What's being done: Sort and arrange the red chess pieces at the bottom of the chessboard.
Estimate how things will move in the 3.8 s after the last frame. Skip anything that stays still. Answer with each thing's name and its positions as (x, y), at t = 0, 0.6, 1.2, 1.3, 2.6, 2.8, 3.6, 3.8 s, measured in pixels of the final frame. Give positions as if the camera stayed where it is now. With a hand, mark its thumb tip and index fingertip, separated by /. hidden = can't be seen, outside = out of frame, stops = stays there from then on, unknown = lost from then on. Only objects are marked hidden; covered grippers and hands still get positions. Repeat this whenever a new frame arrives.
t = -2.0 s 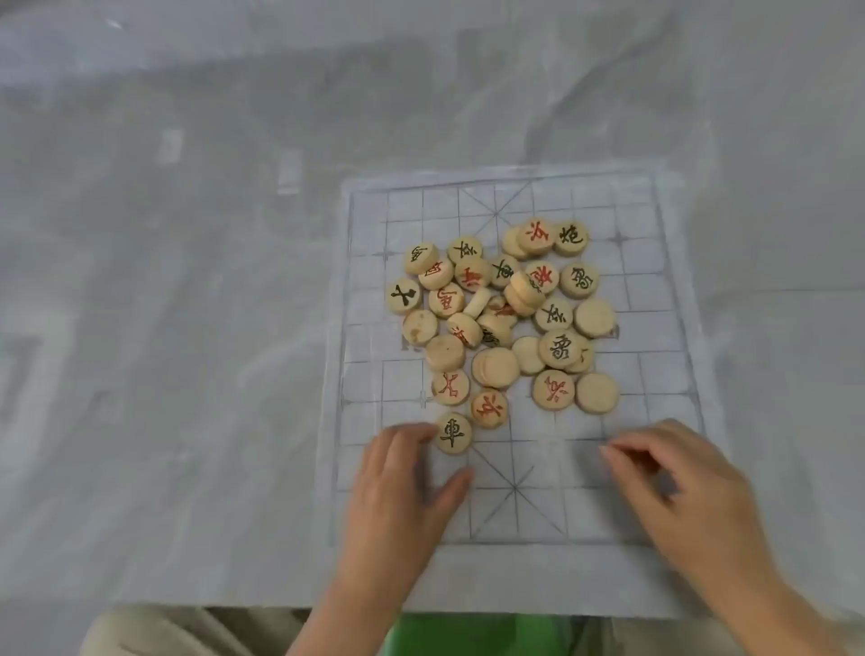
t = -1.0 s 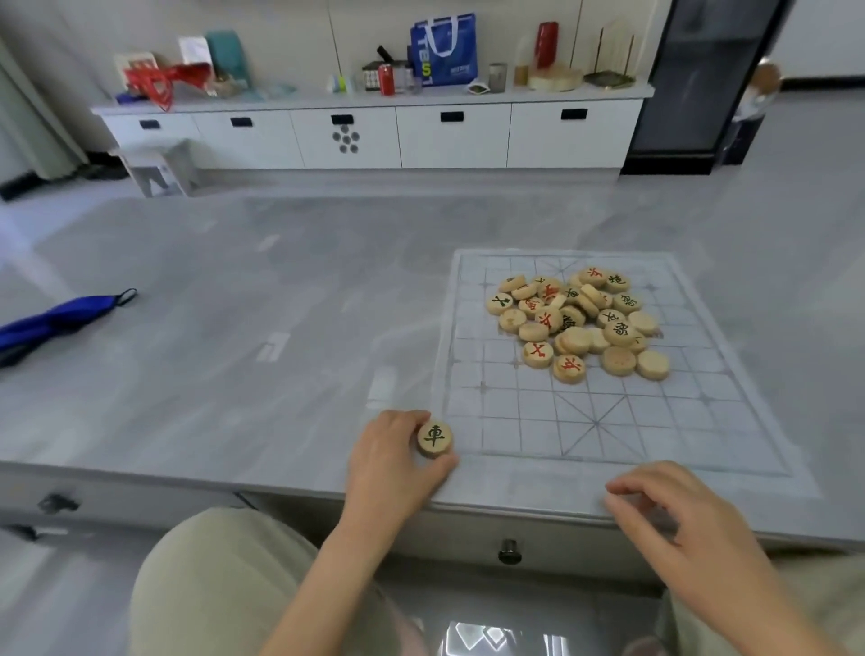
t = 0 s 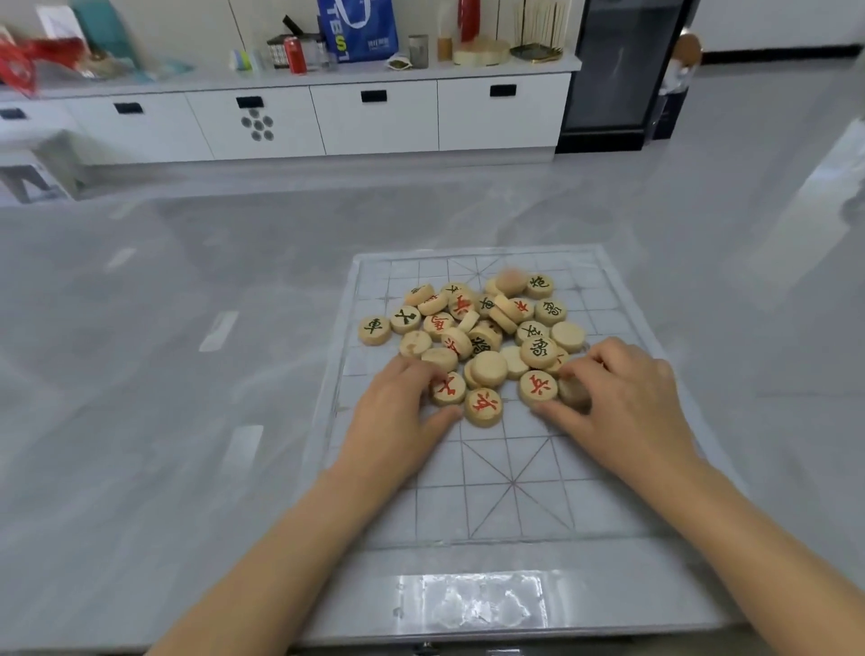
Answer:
red advisor (士) wooden chess piece: (447, 387) (341, 410) (334, 415) (327, 403) (332, 402) (335, 402) (372, 355) (373, 360)
red soldier (兵) wooden chess piece: (538, 387) (536, 433) hidden hidden (481, 407) stops
red soldier (兵) wooden chess piece: (482, 404) (482, 404) (428, 415) (429, 410) (418, 401) (418, 401) (418, 401) hidden
left hand: (462, 407)/(449, 377) (353, 421)/(353, 391) (340, 417)/(356, 379) (333, 405)/(346, 365) (435, 458)/(430, 416) (364, 410)/(339, 358) (459, 406)/(430, 368) (523, 425)/(464, 401)
right hand: (534, 408)/(570, 388) (513, 441)/(547, 418) (401, 427)/(414, 384) (408, 419)/(415, 379) (534, 423)/(549, 385) (536, 421)/(552, 384) (532, 421)/(543, 391) (530, 420)/(541, 392)

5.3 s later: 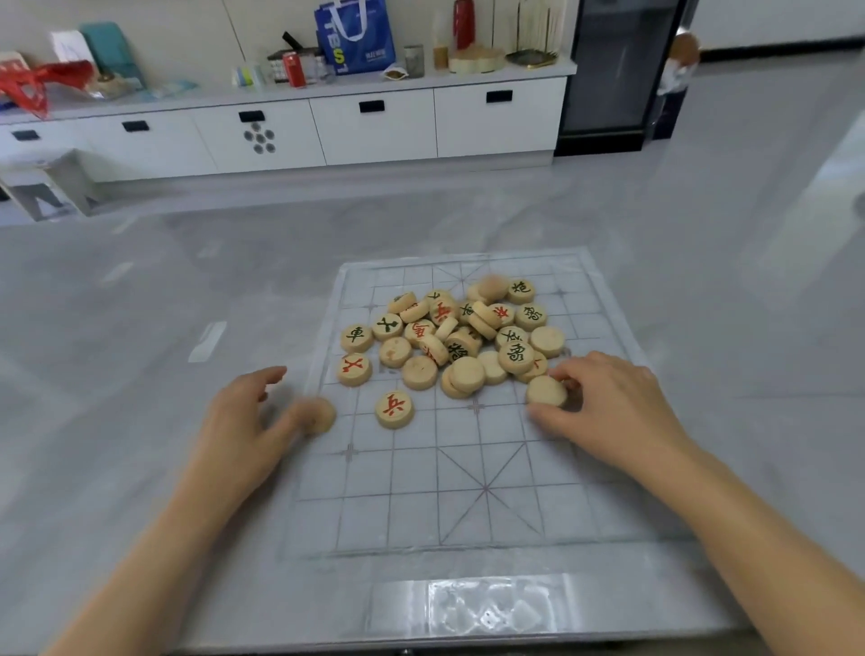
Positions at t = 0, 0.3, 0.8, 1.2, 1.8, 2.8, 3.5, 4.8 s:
red cannon (炮) wooden chess piece: (546, 394) (528, 391) (544, 408) (555, 423) (346, 448) stops
red soldier (兵) wooden chess piece: (434, 349) (434, 349) (434, 349) (434, 349) (434, 349) (434, 349) (419, 338) (422, 430)
left hand: (318, 397)/(289, 369) (272, 383)/(270, 382) (263, 380)/(269, 385) (260, 382)/(269, 384) (268, 387)/(268, 367) stops
right hand: (529, 399)/(549, 393) (536, 371)/(511, 371) (518, 411)/(522, 389) (530, 446)/(551, 411) (326, 471)/(341, 419) (320, 457)/(379, 435) (418, 335)/(426, 326) (428, 440)/(436, 390)

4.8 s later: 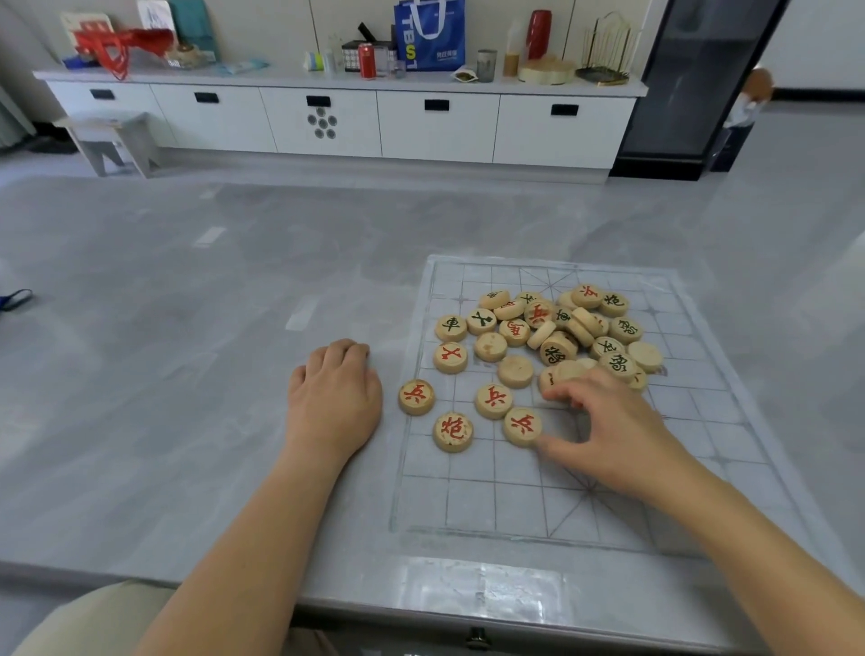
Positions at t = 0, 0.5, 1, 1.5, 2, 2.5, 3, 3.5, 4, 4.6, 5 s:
red soldier (兵) wooden chess piece: (522, 426) (615, 412) (663, 402) (658, 410) stops
red chariot (車) wooden chess piece: (551, 383) (551, 383) (551, 383) (551, 383) (546, 378) (455, 503) (396, 519) (392, 511) (393, 513) hidden hidden
black general (將) wooden chess piece: hidden hidden hidden hidden hidden (544, 389) (544, 389) (544, 393) (569, 467) (595, 515) (550, 380)
left hand: (367, 367)/(363, 347) (368, 368)/(363, 348) (364, 368)/(359, 351) (363, 369)/(358, 351) (367, 368)/(360, 347) (371, 361)/(368, 341) (409, 485)/(405, 454) (409, 540)/(407, 485) (444, 538)/(417, 444) (486, 551)/(455, 488) (483, 544)/(453, 488)
right hand: (531, 436)/(536, 389) (605, 430)/(600, 396) (647, 411)/(678, 406) (621, 402)/(639, 369) (529, 391)/(536, 354) (423, 540)/(447, 475) (443, 504)/(415, 449) (537, 391)/(537, 383) (570, 459)/(550, 428) (578, 538)/(585, 495) (531, 383)/(551, 362)

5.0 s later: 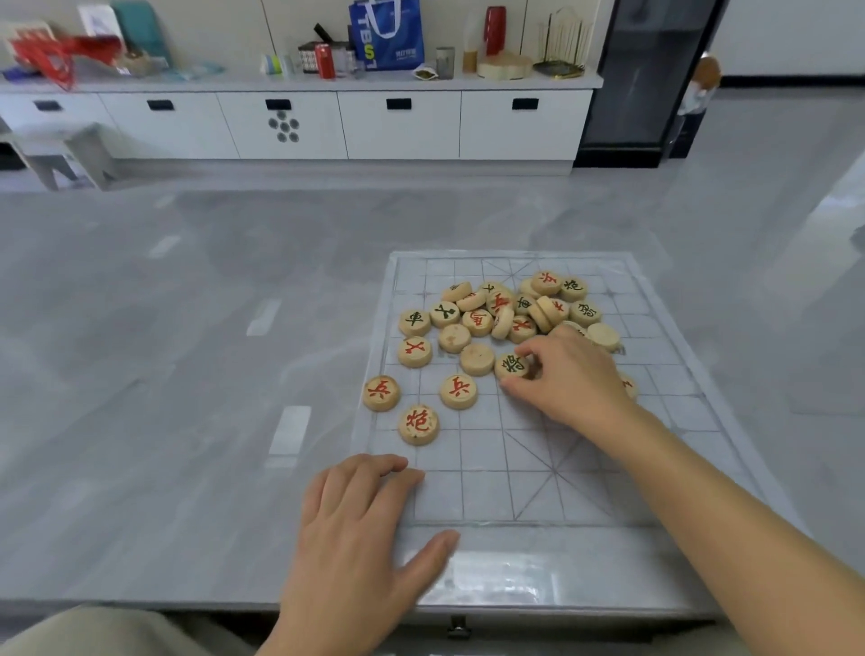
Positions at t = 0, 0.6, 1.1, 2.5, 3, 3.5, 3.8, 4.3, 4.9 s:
red horse (馬) wooden chess piece: (477, 322) (465, 344) (453, 495) (415, 509) stops
red elephant (相) wooden chess piece: (472, 302) (472, 302) (472, 302) (472, 302) (472, 302) (472, 302) (472, 302) (459, 337) (470, 522)
left hand: (452, 533)/(422, 481) (432, 506)/(397, 446) (387, 521)/(359, 465) (387, 540)/(370, 460) (412, 486)/(403, 436) (457, 484)/(424, 428) (418, 384)/(395, 362) (396, 371)/(375, 354) (413, 381)/(391, 368)
right hand: (496, 371)/(515, 349) (456, 360)/(449, 326) (420, 528)/(446, 459) (392, 535)/(408, 485) (478, 541)/(476, 455) (533, 313)/(537, 306) (474, 300)/(483, 271) (442, 342)/(466, 328) (470, 388)/(498, 363)

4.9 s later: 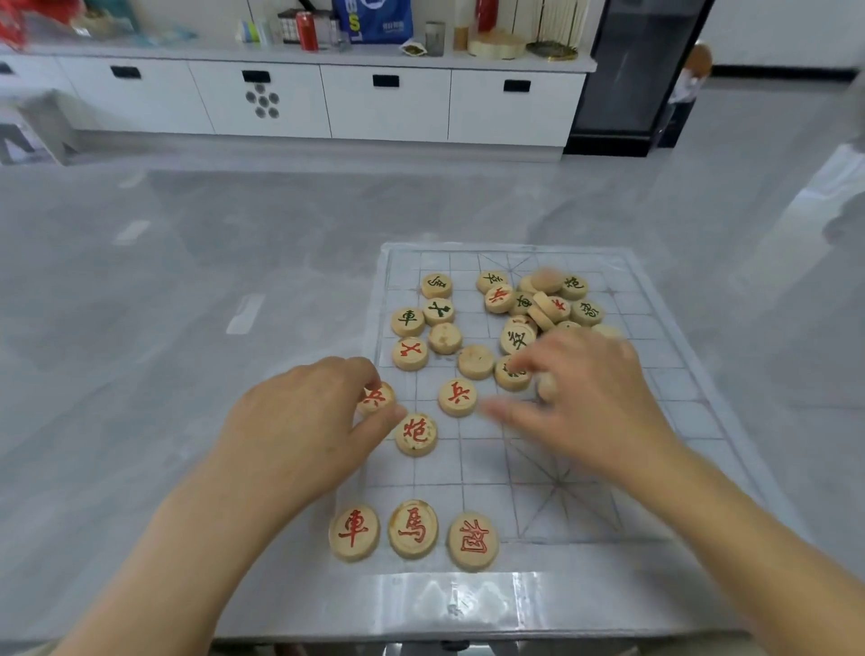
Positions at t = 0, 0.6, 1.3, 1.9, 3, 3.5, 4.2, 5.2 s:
red soldier (兵) wooden chess piece: (620, 387) (620, 387) (620, 387) (620, 387) (620, 387) (737, 398) (724, 396) hidden
red soldier (兵) wooden chess piece: (499, 298) (507, 294) (612, 423) (697, 386) (624, 398) stops
left hand: (412, 392)/(386, 375) (412, 397)/(385, 383) (454, 444)/(429, 426) (444, 433)/(415, 429) (434, 415)/(406, 405) (432, 416)/(399, 406) (447, 423)/(416, 411) (447, 407)/(433, 377)
right hand: (475, 401)/(501, 370) (499, 299)/(495, 268) (589, 440)/(606, 409) (670, 396)/(692, 375) (661, 361)/(648, 334) (718, 403)/(757, 406) (679, 387)/(707, 369) (536, 274)/(544, 251)

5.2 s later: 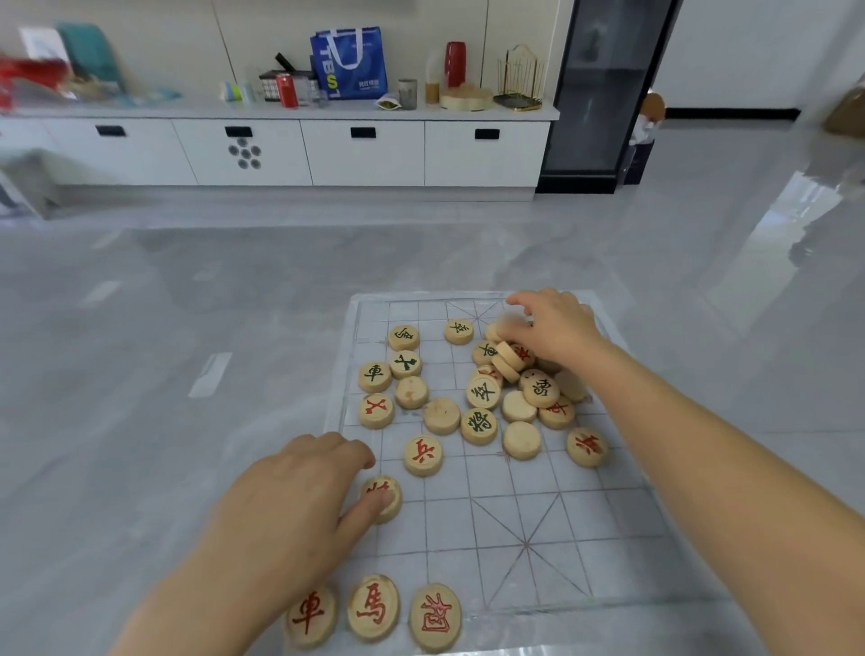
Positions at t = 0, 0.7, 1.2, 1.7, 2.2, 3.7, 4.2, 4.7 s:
red soldier (兵) wooden chess piece: (514, 326) (505, 447) stops
black cannon (炮) wooden chess piece: (510, 356) (510, 356) (510, 356) (514, 376) (479, 381) (437, 348) stops
red general (帥) wooden chess piece: hidden hidden hidden hidden hidden (444, 457) (551, 602) (545, 611)
left hand: (403, 474)/(392, 438) (400, 474)/(391, 441) (400, 471)/(393, 434) (400, 474)/(392, 436) (406, 486)/(397, 446) (474, 480)/(431, 439) (439, 486)/(418, 455) (390, 444)/(380, 439)
right hand: (501, 322)/(509, 298) (474, 467)/(507, 429) (508, 371)/(523, 335) (494, 395)/(498, 351) (459, 391)/(466, 354) (411, 493)/(426, 431) (550, 637)/(530, 578) (576, 612)/(547, 504)

